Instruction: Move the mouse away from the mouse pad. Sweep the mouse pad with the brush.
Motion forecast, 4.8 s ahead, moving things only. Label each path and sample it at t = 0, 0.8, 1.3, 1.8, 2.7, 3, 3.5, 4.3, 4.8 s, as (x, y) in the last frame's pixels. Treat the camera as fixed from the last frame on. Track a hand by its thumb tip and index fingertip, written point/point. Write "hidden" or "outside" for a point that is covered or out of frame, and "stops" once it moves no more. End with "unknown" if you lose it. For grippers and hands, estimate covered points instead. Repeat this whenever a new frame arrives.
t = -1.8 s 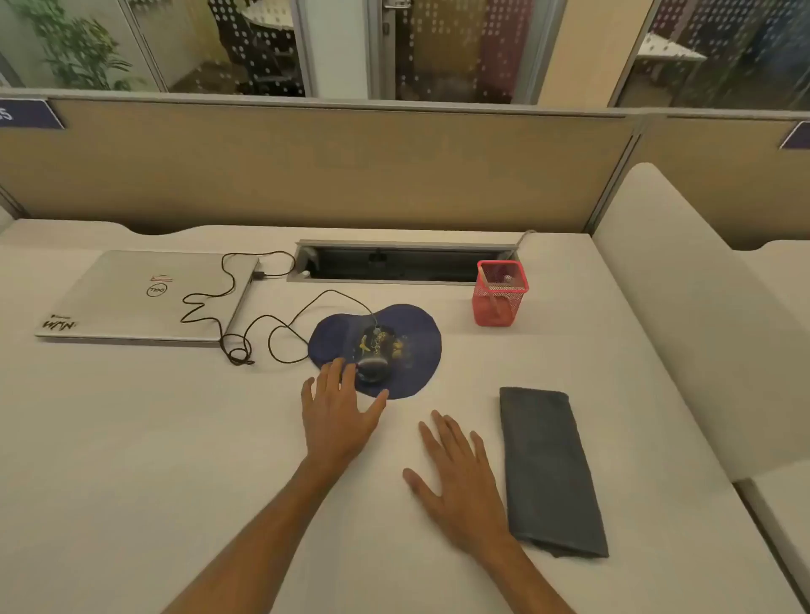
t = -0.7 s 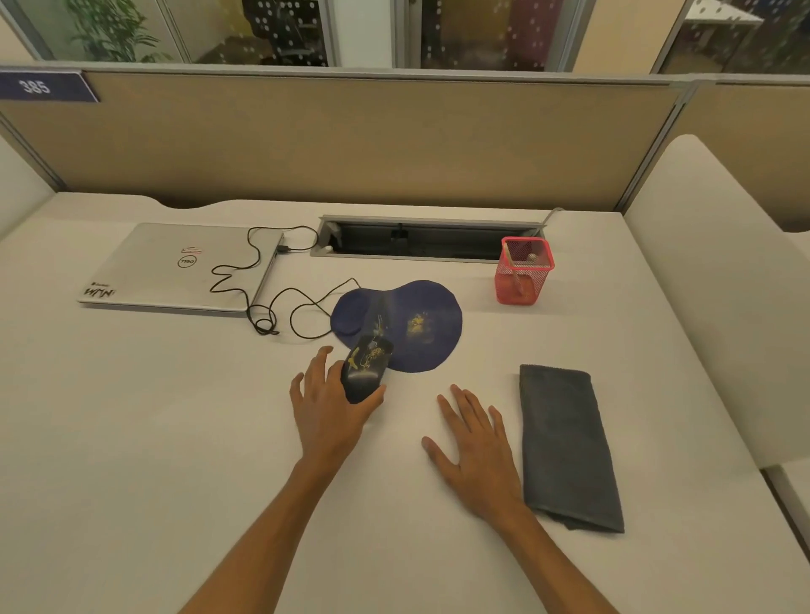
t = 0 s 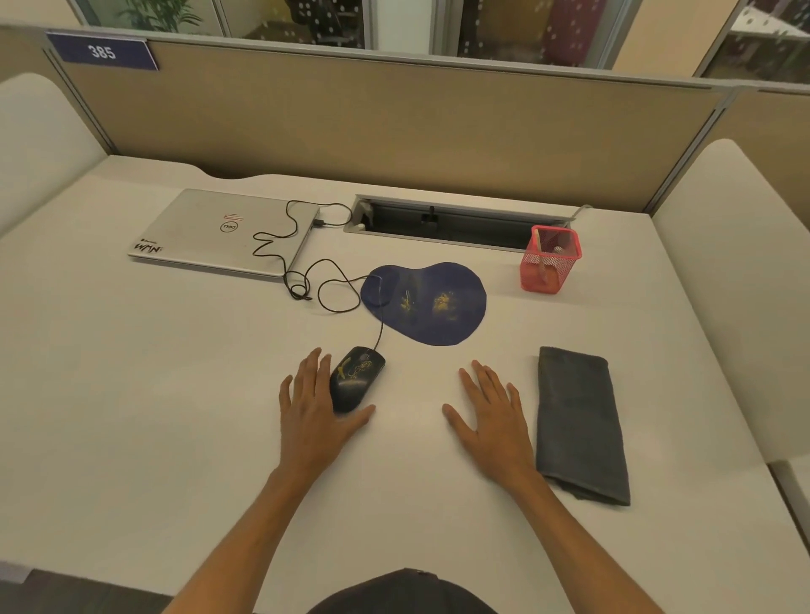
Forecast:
small brush with wooden handle: (540, 257) (539, 249) (547, 234) (499, 292) (471, 272) (463, 277) (461, 272) (451, 289) (446, 284)
left hand: (372, 405)/(330, 363) (451, 414)/(447, 367) (452, 388)/(441, 342) (453, 372)/(437, 330) (450, 365)/(436, 328) (451, 364)/(436, 328) (450, 357)/(434, 323) stops
right hand: (449, 406)/(464, 368) (535, 252)/(559, 237) (550, 213)/(556, 228) (502, 266)/(507, 275) (462, 257)/(472, 263) (458, 259)/(467, 265) (454, 265)/(463, 270) (444, 268)/(452, 270) (439, 272)/(446, 271)

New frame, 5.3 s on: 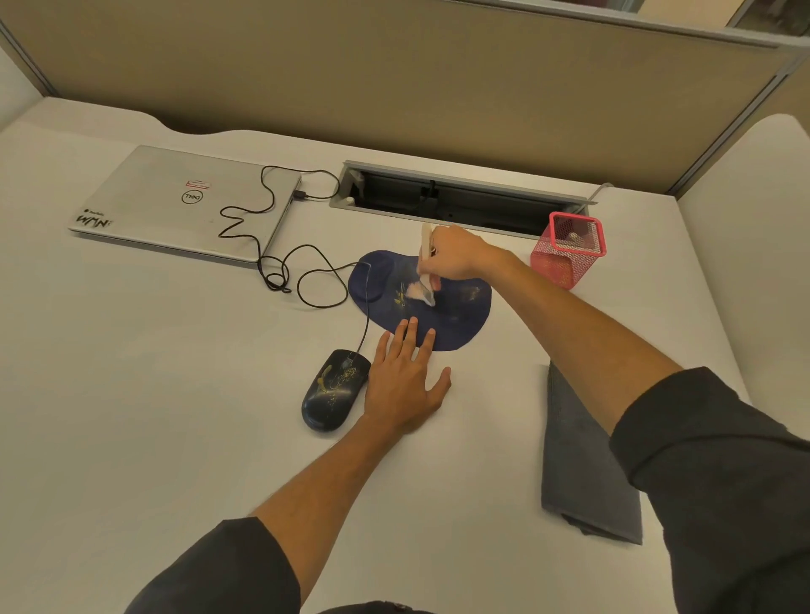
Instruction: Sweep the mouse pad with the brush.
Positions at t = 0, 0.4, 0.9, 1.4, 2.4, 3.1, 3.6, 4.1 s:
small brush with wooden handle: (424, 266) (469, 284) (489, 264) (478, 252) (476, 250) (446, 285) (477, 252) (455, 281)
right hand: (419, 269)/(428, 265) (465, 281)/(474, 277) (487, 261)/(496, 264) (470, 254)/(484, 246) (470, 248)/(484, 247) (438, 281)/(450, 276) (473, 246)/(488, 247) (445, 282)/(450, 276)

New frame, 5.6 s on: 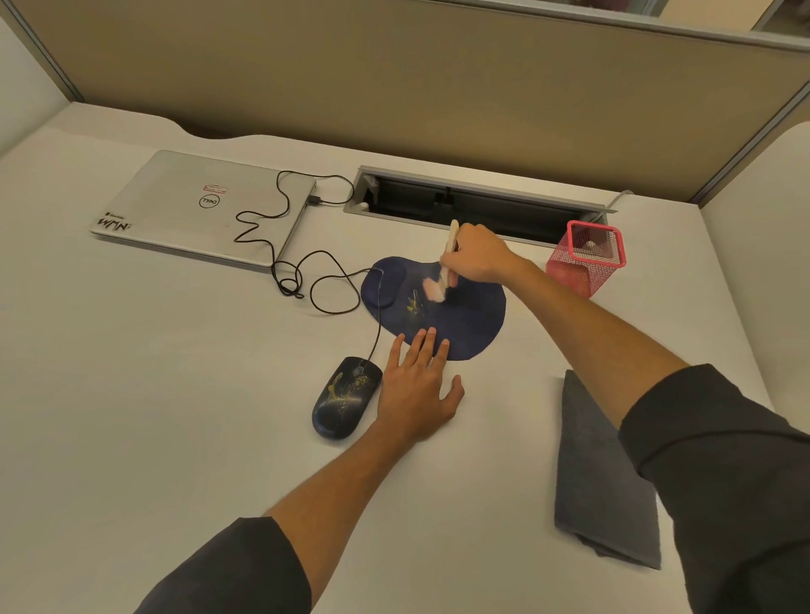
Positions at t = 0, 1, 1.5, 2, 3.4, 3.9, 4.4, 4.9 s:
small brush with wooden handle: (445, 262) (421, 236) (445, 241) (453, 240) (471, 297) (473, 307) (442, 308) (473, 319)
left hand: (460, 373)/(444, 333) (460, 373)/(445, 333) (461, 373)/(445, 333) (460, 373)/(445, 333) (459, 374)/(445, 334) (451, 376)/(440, 352) (452, 380)/(442, 366) (453, 374)/(437, 338)
right hand: (443, 261)/(453, 261) (420, 236)/(432, 236) (445, 240)/(455, 236) (459, 242)/(472, 237) (473, 285)/(484, 285) (472, 298)/(486, 300) (443, 297)/(454, 296) (470, 312)/(475, 318)

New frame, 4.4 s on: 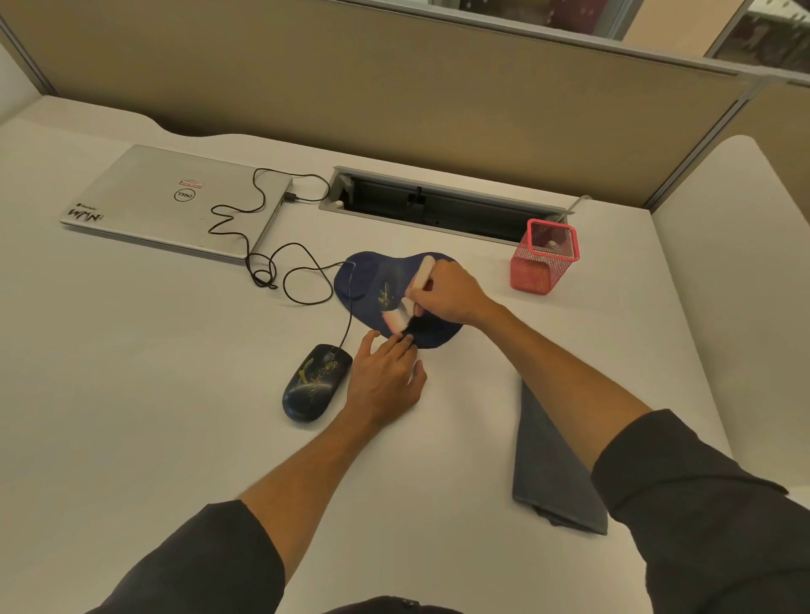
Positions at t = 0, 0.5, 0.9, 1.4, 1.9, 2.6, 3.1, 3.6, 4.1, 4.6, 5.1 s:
small brush with wooden handle: (410, 297) (439, 308) (456, 265) (447, 278) (433, 282) (410, 249) (416, 232) (454, 265) (464, 250) (439, 274) (442, 272)
left hand: (419, 367)/(411, 354) (421, 360)/(406, 327) (420, 365)/(414, 343) (421, 362)/(416, 338) (421, 365)/(417, 343) (421, 365)/(416, 344) (421, 362)/(419, 338) (420, 364)/(417, 342) stops
right hand: (411, 287)/(422, 287) (436, 301)/(442, 307) (453, 258)/(463, 268) (446, 264)/(458, 264) (425, 278)/(436, 268) (401, 243)/(416, 237) (412, 231)/(425, 231) (452, 261)/(461, 250) (460, 247)/(474, 245) (439, 269)/(450, 267) (437, 269)/(449, 275)

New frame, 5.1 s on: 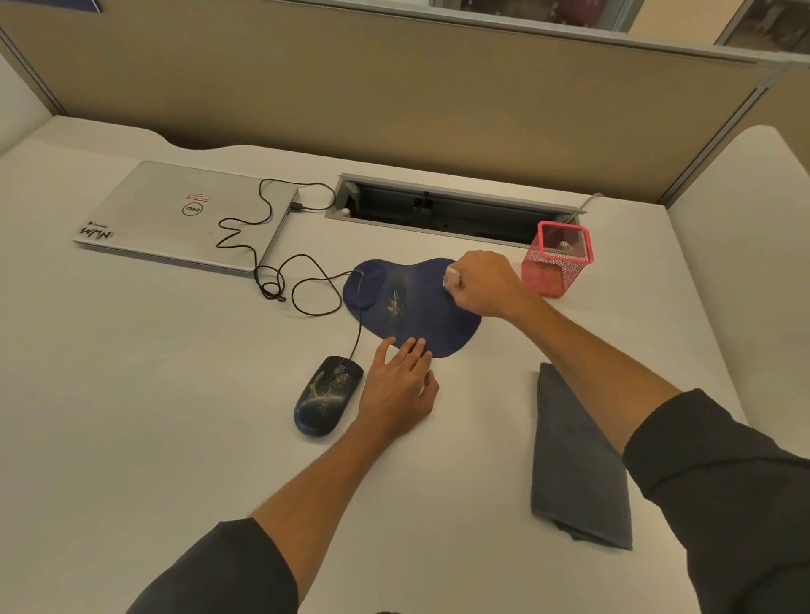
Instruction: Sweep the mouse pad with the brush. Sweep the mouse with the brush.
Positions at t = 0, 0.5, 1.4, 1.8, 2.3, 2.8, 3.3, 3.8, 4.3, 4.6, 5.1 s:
small brush with wooden handle: (452, 279) (468, 260) (434, 255) (472, 241) (449, 299) (479, 323) (511, 342) (529, 338) (540, 325) (512, 346) (412, 387)
left hand: (429, 375)/(425, 354) (431, 374)/(426, 353) (429, 373)/(425, 354) (431, 373)/(425, 353) (432, 372)/(430, 347) (430, 375)/(428, 351) (448, 407)/(436, 359) (452, 409)/(444, 361) (455, 405)/(445, 354) (429, 410)/(416, 374) (334, 437)/(281, 393)
right hand: (447, 277)/(459, 282) (462, 250)/(476, 246) (432, 255)/(448, 243) (476, 237)/(488, 248) (449, 297)/(457, 289) (476, 314)/(484, 321) (508, 336)/(504, 338) (525, 329)/(527, 333) (541, 312)/(538, 323) (519, 335)/(511, 335) (411, 374)/(401, 385)

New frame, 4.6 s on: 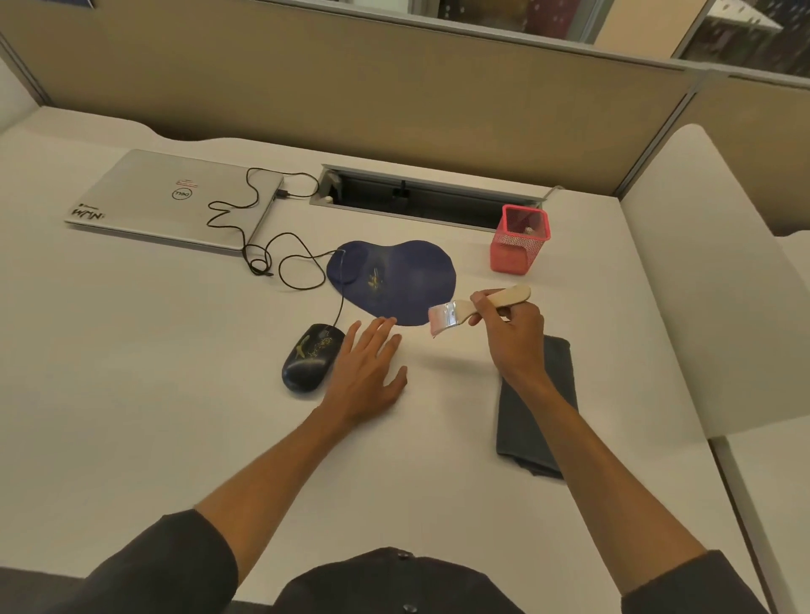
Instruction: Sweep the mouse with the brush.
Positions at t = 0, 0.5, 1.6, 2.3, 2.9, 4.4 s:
small brush with wooden handle: (477, 305) (388, 338) (362, 308) (361, 307) (364, 300) (373, 328)
left hand: (405, 368)/(394, 338) (319, 389)/(270, 354) (320, 384)/(288, 358) (320, 385)/(287, 360) stops
right hand: (482, 294)/(477, 297) (387, 325)/(379, 336) (358, 295)/(361, 307) (359, 293)/(362, 305) (362, 291)/(364, 302) (376, 314)/(371, 329)

